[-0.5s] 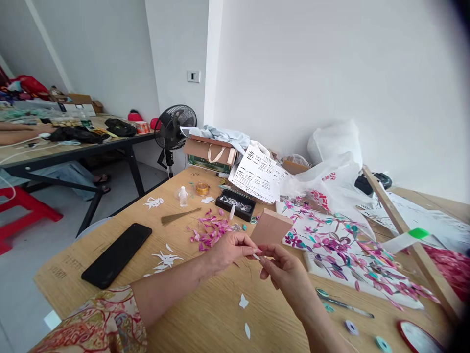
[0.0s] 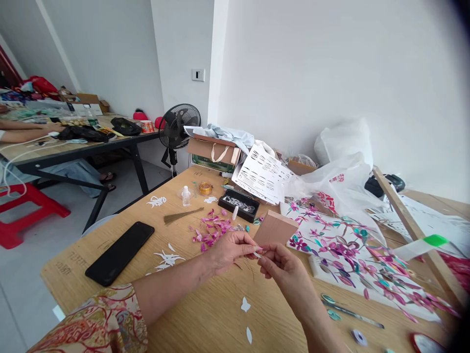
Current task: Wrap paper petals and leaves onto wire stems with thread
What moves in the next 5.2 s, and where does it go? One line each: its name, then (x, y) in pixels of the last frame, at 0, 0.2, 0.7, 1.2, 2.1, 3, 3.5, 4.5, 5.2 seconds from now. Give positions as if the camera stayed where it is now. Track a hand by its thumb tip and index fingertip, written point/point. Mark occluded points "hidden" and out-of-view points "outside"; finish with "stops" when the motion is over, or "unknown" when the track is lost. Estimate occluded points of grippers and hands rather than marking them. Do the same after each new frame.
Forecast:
white paper petal on thin wire stem: (257, 255) (257, 255) (259, 256) (263, 253) (259, 253) (258, 251) (257, 251) (253, 254) (260, 264)
left hand: (260, 249)/(258, 250) (260, 249)/(258, 250) (260, 250)/(258, 253) (256, 244)/(260, 244) (262, 254)/(260, 253) (264, 253)/(260, 254) (263, 253)/(260, 253) (256, 249)/(256, 254) (259, 267)/(262, 276)
right hand: (258, 255)/(258, 252) (259, 256)/(260, 260) (261, 249)/(263, 255) (271, 251)/(273, 257) (264, 249)/(265, 254) (263, 250)/(263, 255) (262, 252)/(263, 256) (260, 251)/(260, 257) (262, 269)/(260, 275)

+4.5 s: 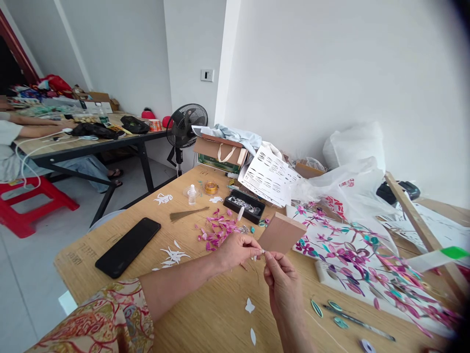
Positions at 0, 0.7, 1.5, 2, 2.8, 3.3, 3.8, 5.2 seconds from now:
white paper petal on thin wire stem: (260, 255) (267, 266) (264, 253) (272, 278) (271, 279) (265, 259) (275, 284) (269, 262)
left hand: (263, 251)/(263, 255) (266, 269)/(269, 278) (264, 250)/(263, 256) (278, 278)/(274, 282) (273, 282)/(274, 287) (268, 257)/(266, 264) (279, 286)/(278, 289) (269, 261)/(270, 266)
right hand: (267, 253)/(266, 258) (269, 271)/(266, 277) (264, 272)/(259, 278) (285, 267)/(281, 275) (288, 270)/(282, 272) (263, 279)/(256, 282) (285, 267)/(279, 272) (265, 280)/(258, 282)

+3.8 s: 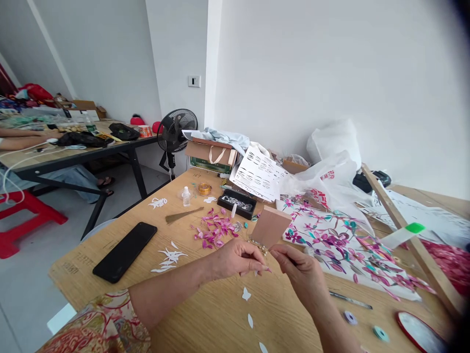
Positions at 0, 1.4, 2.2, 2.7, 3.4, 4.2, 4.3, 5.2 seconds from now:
white paper petal on thin wire stem: (264, 268) (260, 250) (259, 253) (267, 266) (261, 257) (259, 253) (259, 255) (260, 258)
left hand: (267, 268)/(268, 272) (259, 249)/(261, 254) (262, 248)/(261, 253) (270, 267)/(270, 271) (260, 255)/(265, 261) (258, 252)/(262, 257) (259, 253)/(263, 259) (259, 256)/(263, 262)
right hand: (273, 252)/(269, 258) (257, 266)/(251, 270) (257, 261)/(251, 265) (279, 255)/(275, 260) (264, 273)/(257, 279) (256, 272)/(251, 279) (261, 273)/(256, 280) (259, 276)/(254, 282)

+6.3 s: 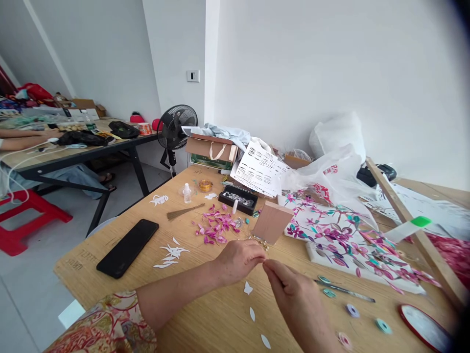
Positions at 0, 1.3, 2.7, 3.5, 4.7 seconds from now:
white paper petal on thin wire stem: (264, 260) (261, 243) (253, 250) (254, 248) (263, 266)
left hand: (265, 259)/(268, 265) (259, 243)/(262, 247) (253, 247)/(255, 252) (254, 245)/(256, 250) (263, 265)/(265, 270)
right hand: (268, 267)/(265, 278) (263, 246)/(262, 247) (254, 259)/(253, 269) (252, 266)/(251, 276) (274, 262)/(271, 268)

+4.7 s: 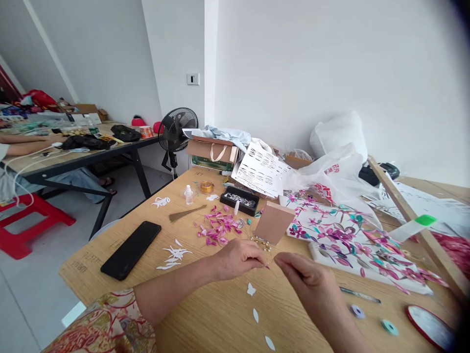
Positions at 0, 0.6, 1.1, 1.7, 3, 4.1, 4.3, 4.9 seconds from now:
white paper petal on thin wire stem: (266, 266) (259, 250) (268, 259) (267, 261) (264, 257) (263, 256) stops
left hand: (265, 265)/(268, 270) (261, 248)/(262, 253) (274, 260)/(269, 262) (266, 260)/(270, 265) (272, 254)/(269, 256) (271, 251)/(268, 255) (265, 250)/(267, 254) (264, 249)/(265, 254)
right hand: (276, 262)/(273, 268) (258, 269)/(255, 281) (274, 253)/(273, 262) (275, 263)/(272, 274) (264, 261)/(262, 268) (267, 256)/(266, 262) (265, 257)/(268, 260) (267, 252)/(267, 254)

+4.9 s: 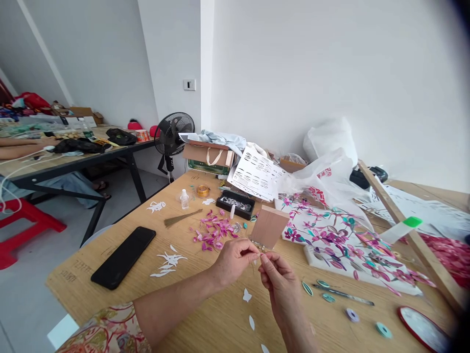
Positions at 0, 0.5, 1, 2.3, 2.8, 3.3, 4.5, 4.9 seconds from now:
white paper petal on thin wire stem: (258, 257) (258, 257) (252, 253) (258, 273) (253, 260) (258, 268) (252, 259) (259, 269)
left hand: (259, 254)/(260, 259) (258, 254)/(261, 257) (251, 249)/(255, 254) (262, 273)/(263, 274) (252, 257)/(254, 261) (263, 265)/(261, 266) (255, 256)/(258, 258) (259, 269)/(261, 275)
right hand: (262, 257)/(262, 258) (262, 257)/(262, 260) (249, 265)/(249, 273) (267, 259)/(266, 267) (251, 275)/(250, 288) (263, 259)/(260, 268) (253, 265)/(249, 272) (263, 267)/(261, 277)

